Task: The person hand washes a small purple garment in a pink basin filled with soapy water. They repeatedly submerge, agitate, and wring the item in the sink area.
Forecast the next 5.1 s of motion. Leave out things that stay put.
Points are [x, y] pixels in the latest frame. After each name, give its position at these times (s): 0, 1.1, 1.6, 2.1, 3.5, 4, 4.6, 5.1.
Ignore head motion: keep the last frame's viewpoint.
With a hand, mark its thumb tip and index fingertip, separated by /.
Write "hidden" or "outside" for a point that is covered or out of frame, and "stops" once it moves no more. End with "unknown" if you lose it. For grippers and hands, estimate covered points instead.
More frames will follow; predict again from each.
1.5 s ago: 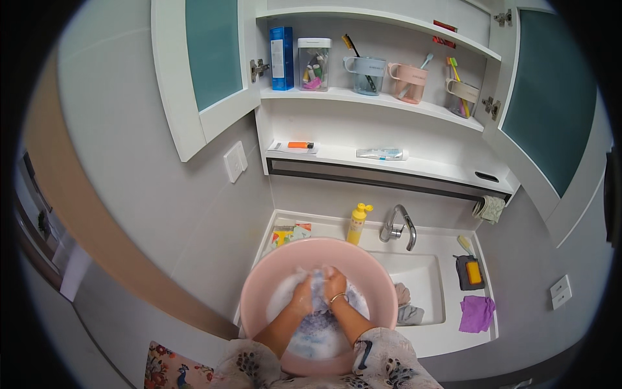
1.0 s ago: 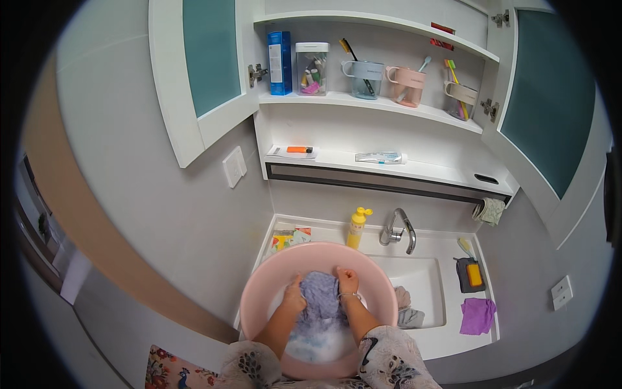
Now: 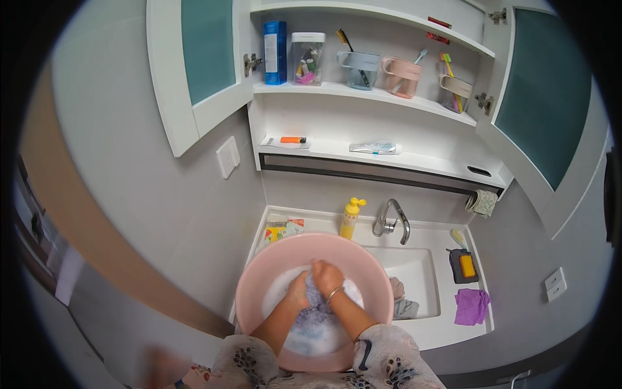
small purple garment: [315, 301] [314, 313] [317, 316] [320, 309] [307, 297] [312, 304] [311, 306] [306, 303]
left hand: [306, 271]/[314, 270] [301, 268]/[309, 277] [297, 272]/[304, 278] [316, 280]/[323, 285] [294, 274]/[300, 270] [296, 275]/[307, 277] [301, 274]/[311, 278] [297, 292]/[294, 290]
right hand: [308, 266]/[313, 273] [308, 275]/[311, 280] [303, 281]/[305, 287] [314, 267]/[318, 272] [320, 275]/[319, 278] [304, 273]/[309, 280] [306, 276]/[311, 284] [317, 284]/[324, 279]

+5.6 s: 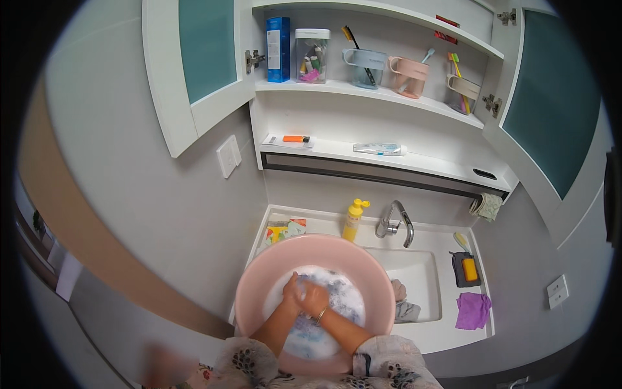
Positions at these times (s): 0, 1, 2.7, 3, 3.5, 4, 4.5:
small purple garment: [311, 297] [311, 293] [310, 299] [320, 305] [321, 305] stops
left hand: [298, 275]/[307, 273] [294, 266]/[299, 263] [297, 281]/[296, 281] [311, 277]/[317, 280] [319, 277]/[335, 286] [301, 293]/[317, 294] [317, 283]/[333, 287]
right hand: [299, 286]/[304, 287] [314, 288]/[314, 283] [326, 281]/[319, 274] [315, 274]/[318, 283] [325, 275]/[326, 281] [300, 306]/[306, 307] [322, 283]/[328, 287]

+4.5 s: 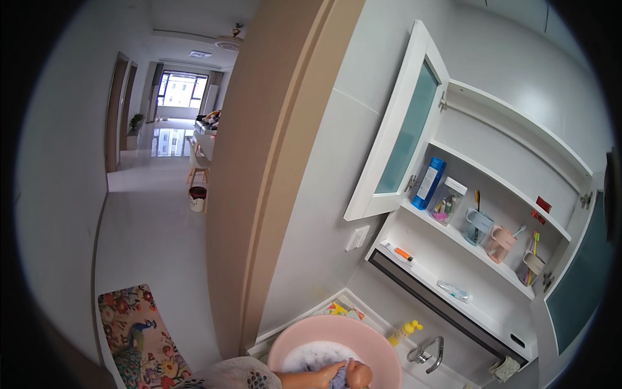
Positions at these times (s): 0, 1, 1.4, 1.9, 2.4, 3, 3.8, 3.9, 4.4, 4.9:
small purple garment: [339, 377] [341, 382] [344, 380] [345, 382] [337, 378] [349, 368] [342, 379] [339, 374] [334, 382] [333, 382]
left hand: [348, 358]/[355, 368] [353, 355]/[354, 363] [357, 376]/[357, 374] [362, 359]/[361, 363] [349, 349]/[351, 361] [351, 341]/[355, 340] [353, 368]/[354, 367] [345, 353]/[345, 353] [333, 353]/[335, 362] [350, 361]/[350, 370]
right hand: [350, 361]/[350, 367] [354, 381]/[370, 367] [364, 366]/[364, 369] [359, 356]/[355, 364] [345, 364]/[351, 362] [383, 364]/[385, 354] [371, 355]/[369, 360] [368, 357]/[368, 359] [324, 362]/[324, 366] [361, 353]/[358, 362]

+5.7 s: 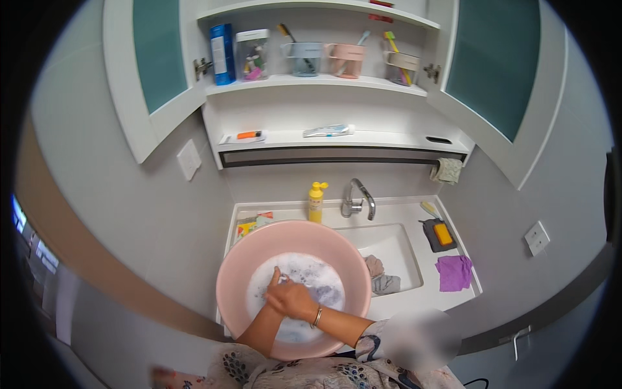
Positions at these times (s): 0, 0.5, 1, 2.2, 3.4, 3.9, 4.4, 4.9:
small purple garment: [303, 296] [307, 298] [303, 292] [302, 291] [294, 290] [287, 288] [304, 294] [309, 292]
left hand: [275, 278]/[289, 277] [279, 271]/[297, 273] [283, 264]/[299, 266] [283, 266]/[296, 266] [278, 279]/[273, 278] [272, 268]/[283, 267] [293, 265]/[305, 268] [295, 264]/[306, 267]
right hand: [269, 295]/[277, 296] [273, 285]/[281, 290] [303, 250]/[308, 259] [299, 264]/[307, 268] [296, 272]/[314, 267] [271, 283]/[272, 279] [292, 260]/[298, 263] [298, 255]/[304, 257]

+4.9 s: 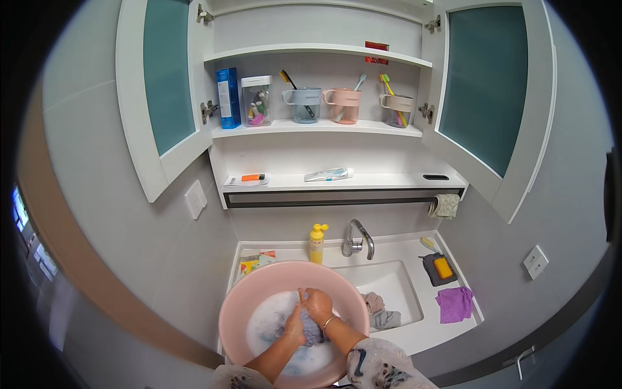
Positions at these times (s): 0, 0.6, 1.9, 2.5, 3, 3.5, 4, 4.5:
small purple garment: [310, 329] [304, 320] [318, 321] [302, 311] [298, 315] [299, 331] [298, 327] [318, 326]
left hand: [297, 302]/[308, 304] [283, 299]/[289, 302] [305, 315]/[306, 313] [259, 293]/[267, 287] [273, 294]/[279, 289] [283, 301]/[293, 306] [283, 304]/[290, 305] [278, 306]/[287, 309]
right hand: [300, 294]/[305, 295] [312, 284]/[310, 287] [316, 300]/[314, 297] [324, 276]/[326, 272] [300, 295]/[307, 284] [280, 308]/[286, 308] [290, 299]/[291, 301] [272, 318]/[276, 318]

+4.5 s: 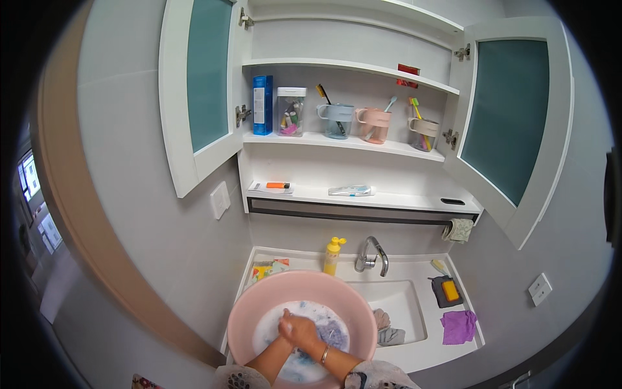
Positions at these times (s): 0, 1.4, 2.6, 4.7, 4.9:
small purple garment: [326, 335] [311, 332] [316, 335] [311, 340] [307, 346]
left hand: [288, 311]/[297, 316] [300, 312]/[298, 310] [309, 315]/[312, 313] [299, 306]/[309, 308] [293, 305]/[304, 307]
right hand: [282, 322]/[286, 323] [311, 301]/[314, 300] [306, 325]/[312, 320] [300, 301]/[305, 307] [287, 316]/[291, 317]

